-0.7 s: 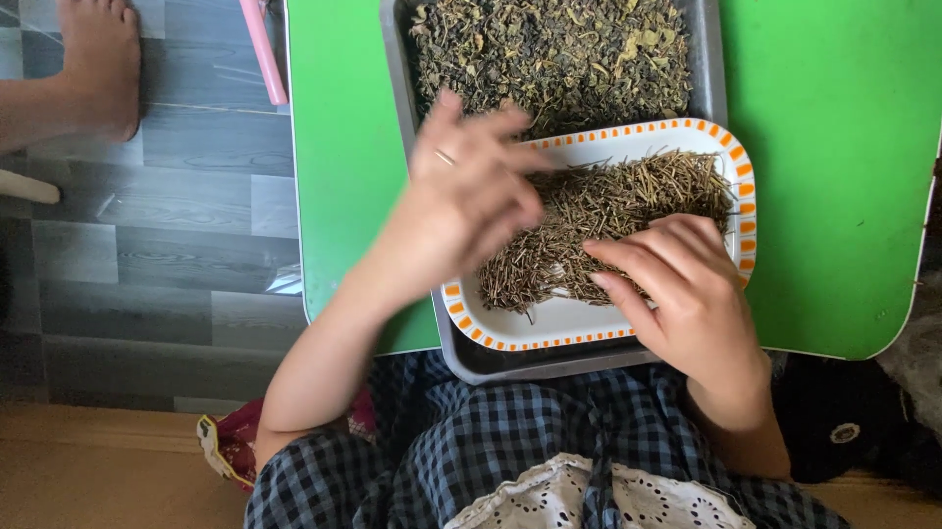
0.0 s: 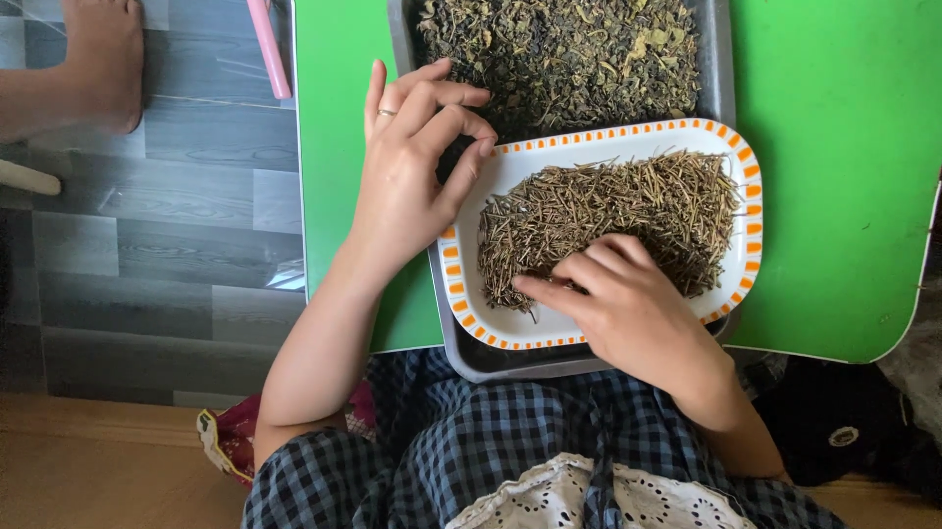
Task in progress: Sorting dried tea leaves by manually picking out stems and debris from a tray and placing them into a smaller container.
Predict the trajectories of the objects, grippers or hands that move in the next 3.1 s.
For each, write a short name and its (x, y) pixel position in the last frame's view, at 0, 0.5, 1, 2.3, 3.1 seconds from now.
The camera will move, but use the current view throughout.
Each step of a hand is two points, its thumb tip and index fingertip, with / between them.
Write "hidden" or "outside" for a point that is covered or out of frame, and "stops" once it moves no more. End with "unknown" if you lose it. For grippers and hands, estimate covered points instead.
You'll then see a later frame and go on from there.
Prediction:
right hand: (576, 293)/(523, 281) (629, 262)/(592, 252) (570, 289)/(515, 278) (584, 274)/(571, 271) (572, 265)/(562, 257)

